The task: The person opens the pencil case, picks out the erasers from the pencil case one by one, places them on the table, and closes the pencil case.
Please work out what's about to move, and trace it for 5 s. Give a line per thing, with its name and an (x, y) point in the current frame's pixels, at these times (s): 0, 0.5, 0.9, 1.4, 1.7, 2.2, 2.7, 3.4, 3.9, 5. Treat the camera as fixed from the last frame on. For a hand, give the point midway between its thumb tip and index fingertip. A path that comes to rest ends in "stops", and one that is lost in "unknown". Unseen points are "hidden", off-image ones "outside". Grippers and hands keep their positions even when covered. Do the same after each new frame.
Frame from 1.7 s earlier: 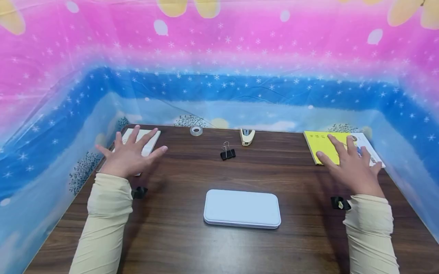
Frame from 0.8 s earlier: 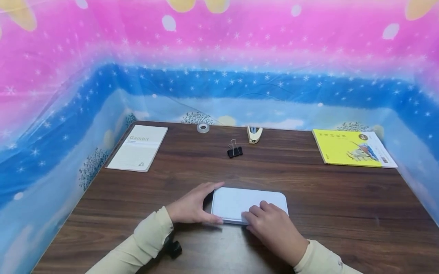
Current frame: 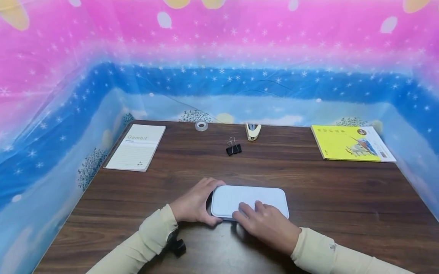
white pencil case: (250, 203) (247, 201) (249, 194) (251, 193) (252, 194) (251, 192) (252, 192) (252, 192) (251, 193) hidden
pink eraser: hidden hidden (272, 201) (272, 201) (272, 201) (272, 201) (272, 201) (296, 170) (304, 166) (305, 167)
left hand: (219, 199) (218, 194) (215, 191) (216, 194) stops
right hand: (238, 209) (243, 202) (261, 166) (272, 162) (271, 163) (270, 190) (268, 198) (293, 172) (298, 166) (260, 189)

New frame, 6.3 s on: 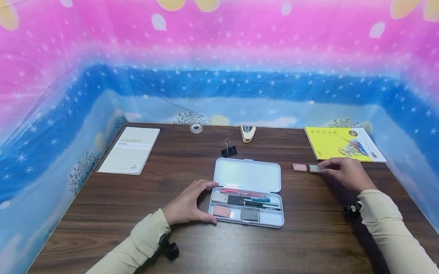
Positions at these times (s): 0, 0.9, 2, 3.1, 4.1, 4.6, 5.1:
black eraser: (235, 200) (235, 200) (235, 200) (299, 174) (302, 178) stops
right hand: (311, 168) (279, 175) (233, 200) (294, 174) (283, 176) (227, 193) (215, 198)

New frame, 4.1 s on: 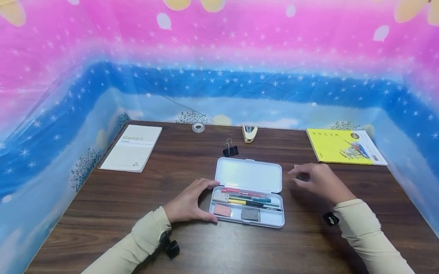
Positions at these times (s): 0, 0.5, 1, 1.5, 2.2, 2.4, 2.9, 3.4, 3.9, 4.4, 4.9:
white printed eraser: (221, 197) (221, 197) (221, 197) (230, 191) (323, 183) stops
gray eraser: (250, 215) (250, 215) (250, 215) (250, 215) (250, 215) (250, 215) (250, 215) (250, 215) (251, 213) (268, 198) (304, 189)
right hand: (285, 176) (229, 192) (216, 197) (227, 191) (317, 183) (316, 183) (310, 177) (251, 206) (247, 214) (267, 198) (301, 189)

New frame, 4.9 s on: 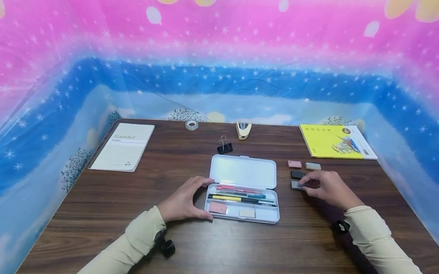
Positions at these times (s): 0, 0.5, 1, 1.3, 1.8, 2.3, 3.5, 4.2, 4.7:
salmon pink eraser: (218, 208) (218, 208) (218, 208) (218, 208) (217, 207) (241, 193) (320, 188) stops
right hand: (294, 184) (294, 183) (239, 196) (215, 206) (214, 207) (239, 195) (300, 187) (239, 209) (241, 208)

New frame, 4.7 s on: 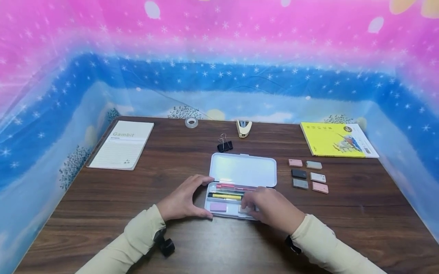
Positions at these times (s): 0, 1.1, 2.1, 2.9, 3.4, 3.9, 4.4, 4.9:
cream white eraser: (245, 209) (300, 195) stops
purple eraser: (218, 206) (218, 206) (218, 206) (225, 203) (319, 199) (321, 199) (321, 200) hidden
right hand: (241, 207) (294, 194) (219, 207) (230, 202) (316, 200) (317, 200) (313, 198) (280, 170)

